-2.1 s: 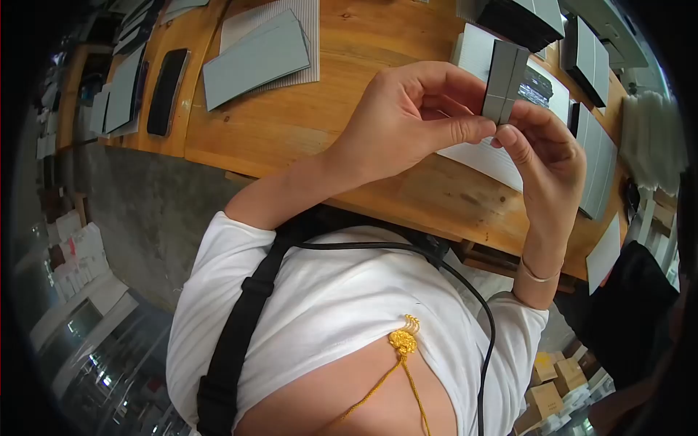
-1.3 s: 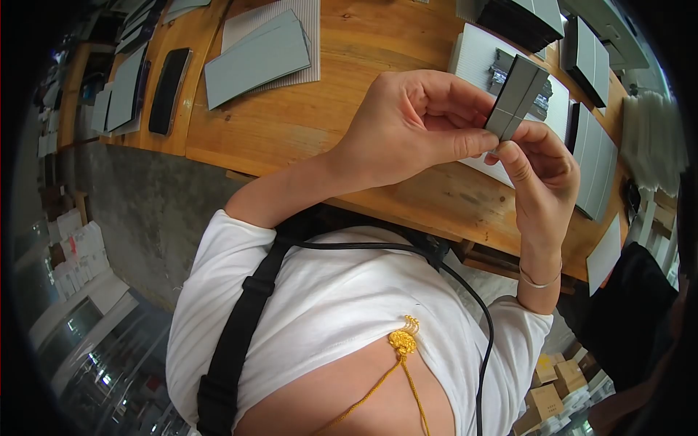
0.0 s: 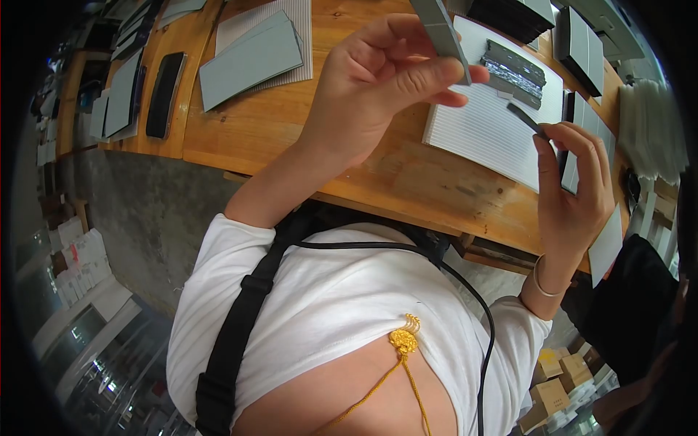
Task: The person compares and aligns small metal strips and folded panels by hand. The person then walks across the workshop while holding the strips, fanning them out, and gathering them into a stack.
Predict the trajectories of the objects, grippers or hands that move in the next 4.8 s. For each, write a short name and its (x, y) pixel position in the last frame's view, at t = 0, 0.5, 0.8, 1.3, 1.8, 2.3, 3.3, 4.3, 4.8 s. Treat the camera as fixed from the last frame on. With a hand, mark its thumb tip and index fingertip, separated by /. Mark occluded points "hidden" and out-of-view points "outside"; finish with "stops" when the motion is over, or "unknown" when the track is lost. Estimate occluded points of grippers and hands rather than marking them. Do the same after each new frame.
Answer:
bundle of gray metal strips: (442, 33) (501, 47) (492, 35) (493, 37) (493, 40) (494, 43) (493, 44) (487, 30) (468, 13)
narrow stack of gray metal strips: (527, 120) (492, 136) (519, 174) (506, 90) (500, 85) (498, 87) hidden hidden hidden
left hand: (449, 69)/(460, 48) (497, 86)/(494, 65) (492, 72)/(486, 51) (488, 73)/(484, 56) (491, 82)/(497, 59) (491, 86)/(498, 63) (485, 96)/(494, 71) (495, 68)/(488, 46) (477, 56)/(480, 28)
right hand: (542, 139)/(551, 135) (521, 139)/(519, 126) (540, 174)/(549, 163) (537, 112)/(540, 102) (530, 114)/(531, 103) (528, 113)/(530, 105) (531, 122)/(532, 108) (514, 148)/(528, 130) (519, 140)/(540, 116)

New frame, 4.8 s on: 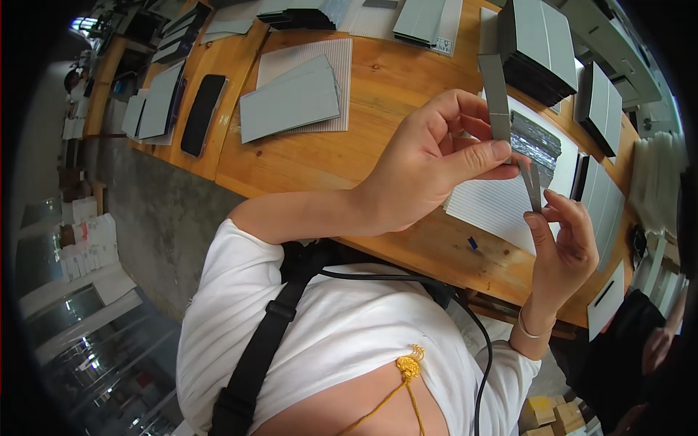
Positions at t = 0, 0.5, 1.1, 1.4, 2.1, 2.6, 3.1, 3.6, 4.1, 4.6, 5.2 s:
bundle of gray metal strips: (496, 104) (494, 101) (472, 86) (470, 88) (481, 108) (492, 108) (494, 106) (516, 134) (529, 158) (536, 171) (510, 115)
narrow stack of gray metal strips: hidden hidden hidden hidden hidden hidden hidden hidden (538, 162) (548, 176) (524, 179)
thin gray strip: (528, 186) (535, 184) (509, 120) (508, 121) (516, 151) (521, 182) (518, 183) (523, 219) stops
thin gray strip: (536, 185) (569, 190) hidden hidden (507, 222) stops
left hand: (497, 148)/(504, 118) (501, 146)/(507, 123) (461, 75)/(469, 62) (459, 75)/(467, 63) (473, 91)/(483, 80) (492, 135)/(496, 120) (497, 141)/(498, 120) (504, 175)/(515, 148) (505, 203)/(513, 163) (505, 215)/(517, 168) (504, 157)/(511, 120)
right hand: (525, 216)/(547, 196) (547, 215)/(556, 204) (540, 204)/(543, 203) (536, 206)/(539, 205) (528, 232)/(537, 223) (532, 200)/(544, 194) (539, 197)/(547, 192) (545, 180)/(550, 167) (512, 209)/(525, 180) (518, 216)/(525, 197) (551, 197)/(555, 186)

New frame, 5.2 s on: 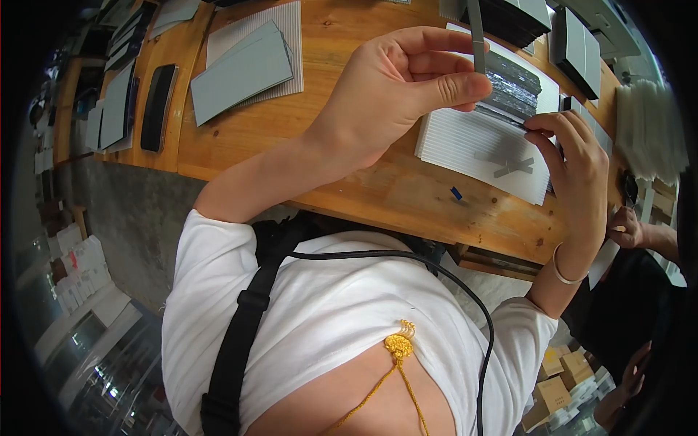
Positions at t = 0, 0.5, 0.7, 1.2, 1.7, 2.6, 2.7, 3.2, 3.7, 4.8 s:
bundle of gray metal strips: (478, 38) (492, 88) (489, 120) (501, 119) (501, 111) hidden hidden hidden hidden hidden
thin gray strip: (515, 156) (515, 156) (515, 156) (515, 156) (515, 156) (489, 209) (462, 219) (432, 221) (439, 232) (418, 205)
thin gray strip: (497, 160) (497, 160) (497, 160) (497, 160) (497, 160) (493, 207) (468, 216) (438, 209) hidden hidden
left hand: (478, 82)/(480, 46) (490, 137)/(498, 107) (491, 159)/(503, 114) (475, 104)/(483, 63) (477, 101)/(489, 60) (420, 178)/(435, 167) (403, 175)/(412, 164) (323, 146)/(322, 132) (410, 241)/(427, 216) (390, 200)/(387, 193)
right hand: (538, 134)/(540, 121) (490, 155)/(509, 131) (507, 154)/(522, 140) (539, 142)/(544, 132) (537, 130)/(542, 117) (510, 210)/(516, 207) (491, 218)/(495, 216) (456, 222)/(460, 205) (438, 240)/(459, 206) (442, 245)/(449, 239)

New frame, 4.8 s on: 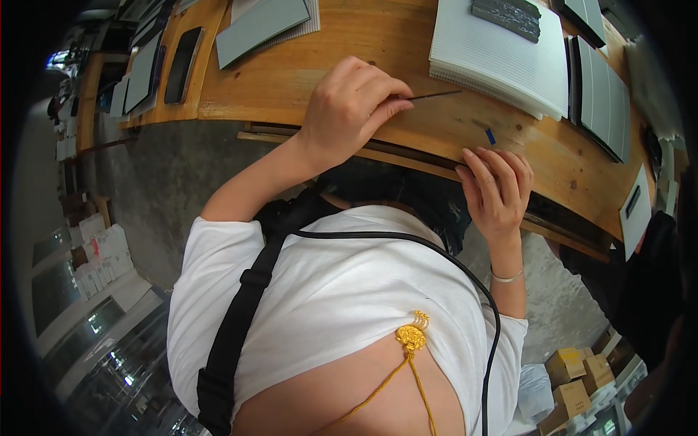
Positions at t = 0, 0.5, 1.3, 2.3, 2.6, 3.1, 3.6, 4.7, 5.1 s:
thin gray strip: (432, 95) (498, 159) (649, 180) hidden hidden hidden hidden hidden hidden
left hand: (406, 107)/(401, 97) (450, 142)/(477, 141) (657, 165)/(668, 174) unknown
right hand: (467, 167)/(474, 153) (470, 170)/(487, 145) (643, 214)/(620, 208) unknown

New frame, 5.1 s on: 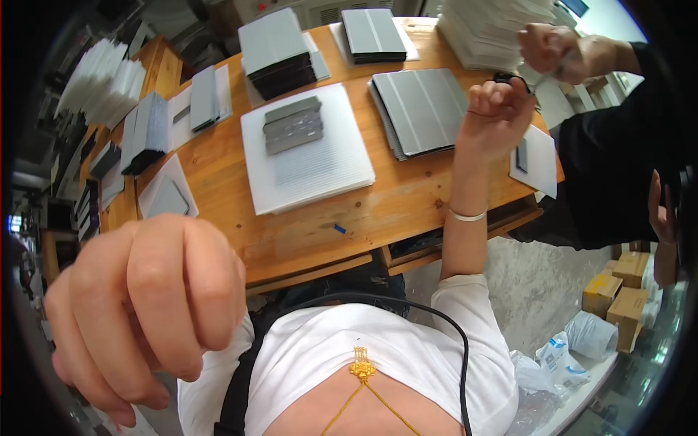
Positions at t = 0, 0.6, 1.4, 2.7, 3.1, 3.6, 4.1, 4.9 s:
gray scored metal panel stack: (170, 202) (170, 202) (160, 218) (207, 209) (193, 222) (211, 216) (209, 223) (211, 224)
left hand: (106, 418)/(155, 420) (119, 273)/(130, 246) (164, 234)/(145, 198) (201, 248)/(191, 244) (213, 256)/(202, 249) (219, 250)/(212, 253) (207, 252)/(203, 241) (211, 253)/(207, 241)
right hand: (538, 102)/(515, 85) (348, 259)/(346, 230) (368, 249)/(370, 237) (179, 272)/(161, 199) (180, 269)/(152, 227) (193, 260)/(166, 225) (195, 257)/(171, 225) (194, 259)/(170, 229)

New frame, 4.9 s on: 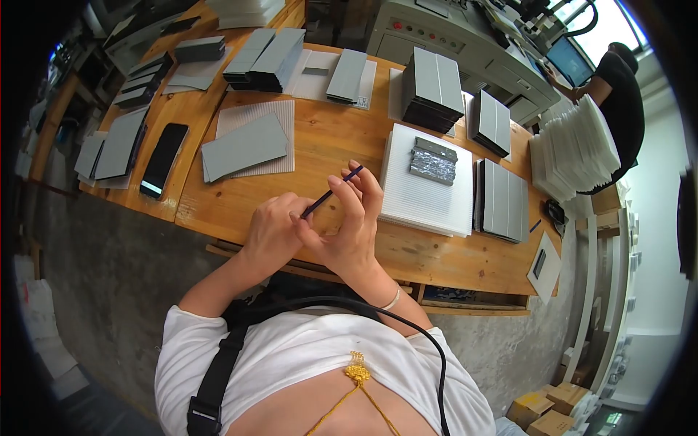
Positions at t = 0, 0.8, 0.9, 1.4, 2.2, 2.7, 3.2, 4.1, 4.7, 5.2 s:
gray scored metal panel stack: (330, 193) (305, 151) (321, 156) (343, 157) (359, 153) (371, 154) (498, 256) hidden (668, 281) (656, 233)
narrow stack of gray metal strips: hidden hidden hidden hidden (431, 173) (442, 178) (549, 295) (643, 363) (662, 301) (657, 250)
left hand: (310, 218)/(311, 204) (343, 189)/(348, 175) (360, 195)/(365, 179) (389, 204)/(389, 185) (399, 188)/(403, 185) (405, 194)/(411, 187) (498, 295)/(493, 292) unknown
right hand: (305, 215)/(337, 178) (384, 203)/(380, 189) (378, 209)/(379, 192) (398, 212)/(404, 197) (421, 200)/(414, 186) (433, 204)/(423, 188) (538, 307)/(537, 295) (636, 373)/(639, 366) (659, 309)/(660, 304) (656, 256)/(655, 253)

